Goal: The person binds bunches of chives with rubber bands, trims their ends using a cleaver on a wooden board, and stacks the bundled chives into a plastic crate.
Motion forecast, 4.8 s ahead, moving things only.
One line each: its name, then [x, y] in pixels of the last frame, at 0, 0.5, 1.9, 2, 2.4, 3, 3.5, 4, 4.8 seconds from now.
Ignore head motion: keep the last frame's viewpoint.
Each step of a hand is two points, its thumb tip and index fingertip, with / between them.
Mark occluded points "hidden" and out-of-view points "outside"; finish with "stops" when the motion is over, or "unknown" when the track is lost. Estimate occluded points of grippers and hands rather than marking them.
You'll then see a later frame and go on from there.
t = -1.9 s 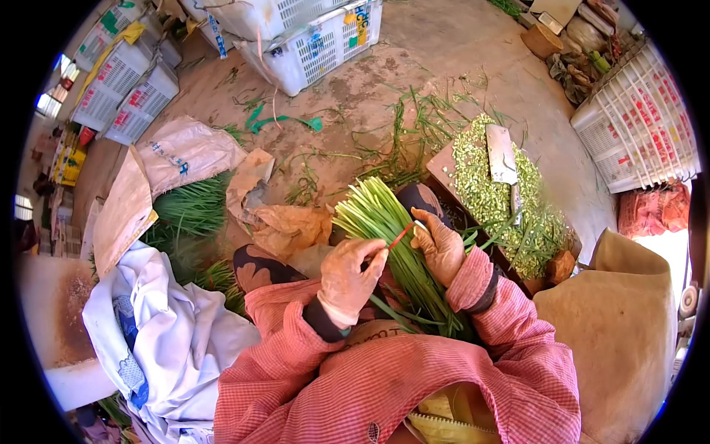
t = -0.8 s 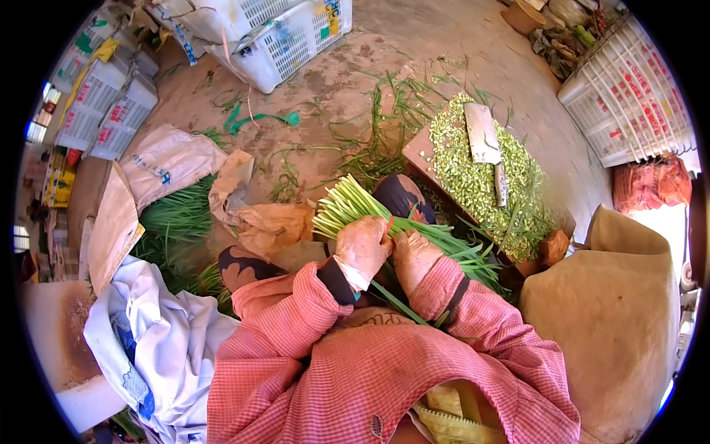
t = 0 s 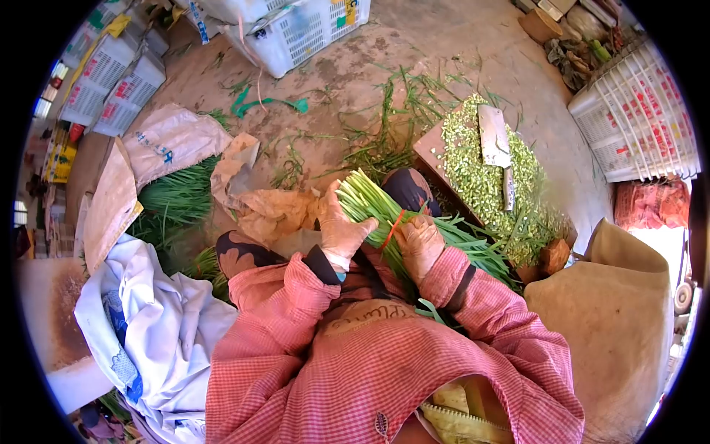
bunch of chives with red band: [408, 230] [406, 245] [405, 209] [403, 210] [412, 235] [413, 237] [410, 223] [412, 222] [424, 250]
left hand: [372, 218]/[339, 185] [383, 205]/[347, 181] [396, 210]/[373, 172] [401, 212]/[379, 174] [399, 222]/[372, 188] [403, 223]/[379, 186] [395, 216]/[368, 180] [397, 215]/[371, 179] [393, 205]/[370, 176]
right hand: [398, 231]/[405, 232] [400, 221]/[391, 210] [422, 219]/[423, 211] [418, 228]/[420, 223] [419, 228]/[425, 222] [424, 234]/[432, 229] [418, 226]/[419, 209] [425, 228]/[423, 218] [431, 229]/[427, 221]

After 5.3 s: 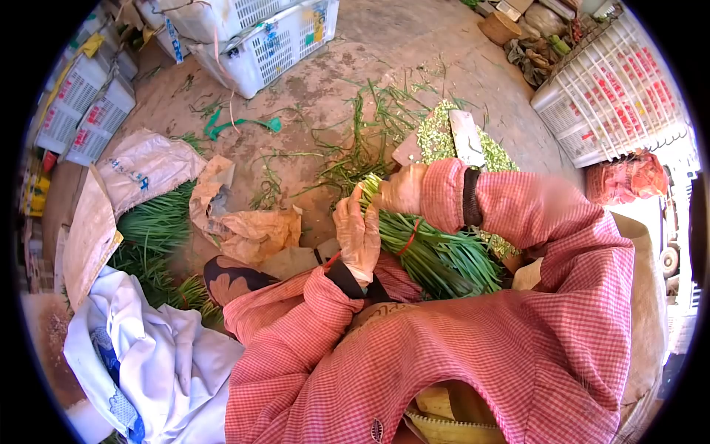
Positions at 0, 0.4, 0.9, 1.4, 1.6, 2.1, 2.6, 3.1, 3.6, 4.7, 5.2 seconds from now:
bunch of chives with red band: [422, 244] [423, 243] [422, 238] [425, 254] [428, 239] [430, 242] [423, 253] [428, 241] [430, 240] [235, 211] [208, 201]
left hand: [375, 206]/[358, 183] [375, 209]/[359, 187] [372, 208]/[357, 186] [381, 210]/[361, 187] [378, 208]/[361, 187] [381, 209]/[359, 188] [380, 211]/[362, 187] [375, 208]/[363, 186] [373, 206]/[361, 185] [184, 216]/[223, 158] [141, 207]/[173, 166]
right hand: [393, 208]/[389, 202] [401, 183]/[380, 157] [484, 307]/[472, 307] [410, 222]/[410, 231] [469, 181]/[429, 148] [433, 104]/[393, 121] [412, 237]/[413, 224] [377, 151]/[381, 138] [447, 162]/[413, 98] [258, 174]/[215, 138] [399, 228]/[386, 218]

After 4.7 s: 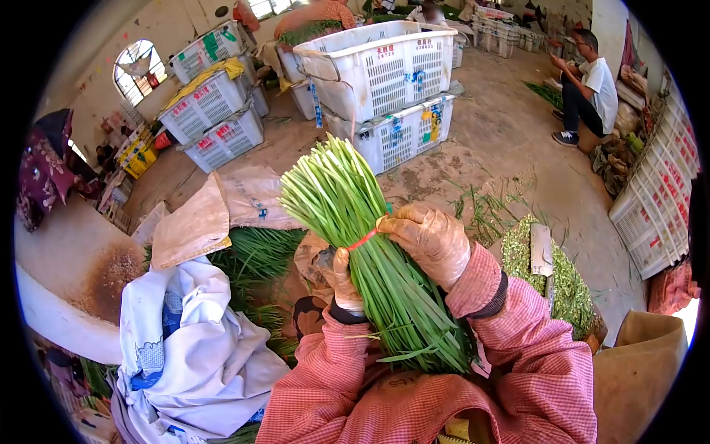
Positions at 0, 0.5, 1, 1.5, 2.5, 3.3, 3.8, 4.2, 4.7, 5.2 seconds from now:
bunch of chives with red band: [372, 258] [342, 247] [357, 256] [394, 243] [422, 269] [440, 210] [452, 278] [441, 318] [447, 320] [449, 270]
left hand: [334, 248]/[367, 224] [292, 230]/[322, 214] [328, 248]/[345, 220] [392, 219]/[396, 198] [421, 292]/[424, 249] [438, 237]/[430, 186] [429, 305]/[446, 253] [443, 339]/[442, 298] [445, 335]/[446, 295] [453, 296]/[440, 249]
right hand: [396, 240]/[381, 212] [468, 307]/[461, 298] [363, 210]/[364, 194] [406, 212]/[410, 177] [440, 240]/[424, 220] [481, 255]/[490, 221] [511, 244]/[499, 234] [540, 287]/[548, 283] [485, 330]/[518, 291] [469, 333]/[482, 296]

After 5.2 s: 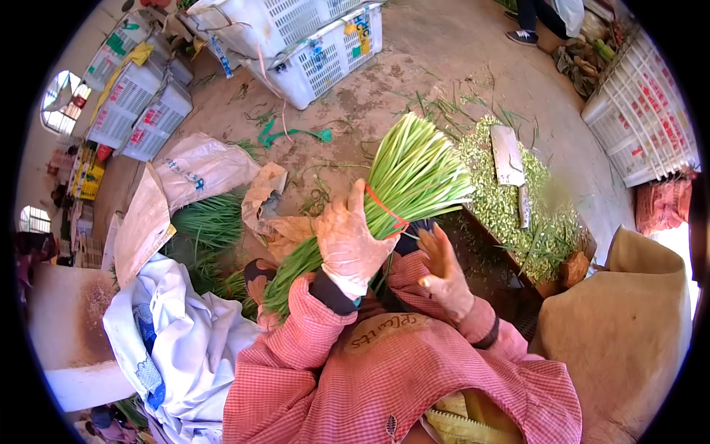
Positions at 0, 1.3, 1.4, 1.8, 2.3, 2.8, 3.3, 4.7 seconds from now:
bunch of chives with red band: [379, 205] [215, 242] [218, 247] [208, 242] [248, 226] [262, 208] [274, 212] [268, 193]
bunch of chives with red band: hidden hidden hidden [212, 307] [212, 307] [226, 293] [236, 285] [432, 142]
left hand: [393, 236]/[361, 182] [165, 249]/[170, 232] [169, 253]/[175, 234] [174, 259]/[171, 245] [186, 248]/[186, 222] [243, 276]/[238, 267] [231, 290]/[227, 280] [431, 134]/[432, 102]
right hand: [418, 281]/[435, 225] [342, 191]/[352, 200] [288, 206]/[304, 212] [267, 175]/[276, 160] [269, 232]/[269, 209] [279, 210]/[288, 187] [303, 221]/[306, 193] [415, 150]/[410, 134]

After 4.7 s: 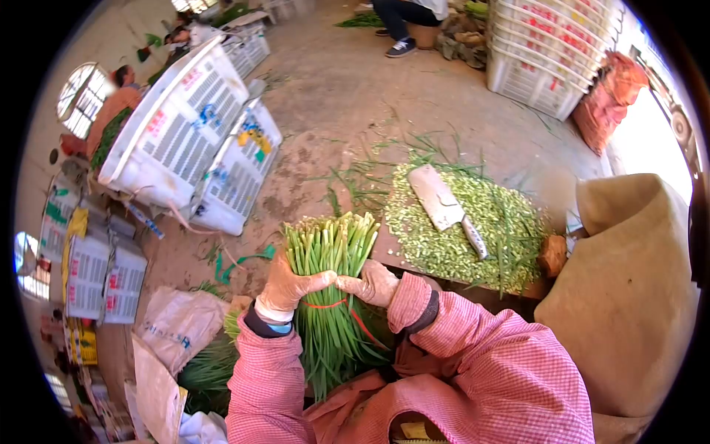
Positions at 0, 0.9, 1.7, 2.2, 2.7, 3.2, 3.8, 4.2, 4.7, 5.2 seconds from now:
bunch of chives with red band: [331, 305] [378, 232] [371, 238] [364, 241] [363, 241] [357, 246] [280, 326] [169, 427] [246, 377] [238, 389]
steel cleaver: [440, 205] [529, 226] [457, 233] [450, 236] [441, 224] [415, 202] [427, 224] stops
left hand: [335, 274]/[325, 229] [417, 247]/[412, 211] [418, 245]/[410, 213] [419, 242]/[411, 222] [423, 243]/[412, 221] [419, 241]/[407, 218] [312, 267]/[251, 201] [263, 443]/[293, 418] [231, 376]/[240, 344] [255, 388]/[259, 360]
right hand: [332, 287]/[325, 259] [528, 257]/[526, 247] [472, 271]/[473, 270] [470, 271]/[474, 274] [455, 251]/[460, 256] [431, 235]/[437, 239] [289, 305]/[291, 230] [240, 355]/[203, 297] [337, 381]/[324, 328] [350, 329]/[337, 302]

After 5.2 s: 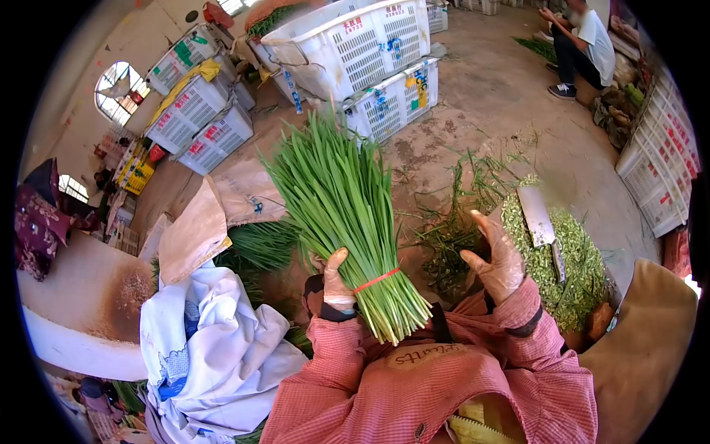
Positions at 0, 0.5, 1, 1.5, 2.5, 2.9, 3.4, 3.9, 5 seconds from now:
bunch of chives with red band: [349, 231] [377, 244] [386, 244] [397, 245] [407, 252] [405, 251] [396, 242] [369, 252] [341, 301]
left hand: [344, 251]/[362, 233] [381, 272]/[381, 261] [399, 274]/[394, 257] [408, 273]/[401, 254] [415, 276]/[406, 255] [416, 276]/[407, 253] [407, 255]/[392, 232] [339, 241]/[359, 234] [330, 314]/[331, 301]
right hand: [467, 243]/[479, 210] [426, 289]/[422, 300] [403, 219]/[397, 213] [414, 224]/[407, 216] [434, 205]/[431, 190] [433, 228]/[425, 208] [446, 270]/[471, 221] [381, 296]/[365, 285] [399, 289]/[391, 252]

